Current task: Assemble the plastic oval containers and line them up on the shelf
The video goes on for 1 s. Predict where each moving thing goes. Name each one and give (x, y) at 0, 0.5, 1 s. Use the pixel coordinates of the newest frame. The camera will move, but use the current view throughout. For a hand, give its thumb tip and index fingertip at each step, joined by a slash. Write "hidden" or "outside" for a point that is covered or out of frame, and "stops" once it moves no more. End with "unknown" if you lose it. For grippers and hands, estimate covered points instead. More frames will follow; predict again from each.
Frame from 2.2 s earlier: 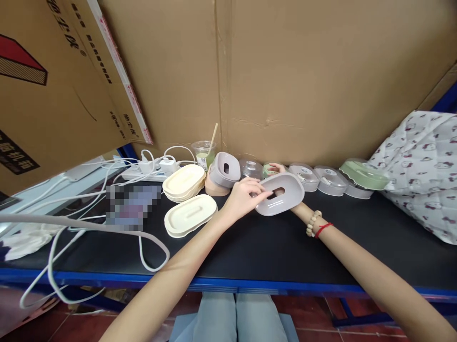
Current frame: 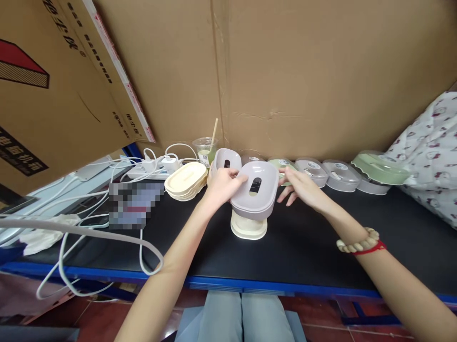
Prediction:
lavender oval container shell with slot: (256, 188) (251, 211) (254, 206)
left hand: (245, 178)/(244, 187) (242, 193)/(230, 194) (245, 192)/(244, 199)
right hand: (279, 166)/(265, 173) (256, 204)/(255, 191) (258, 199)/(255, 188)

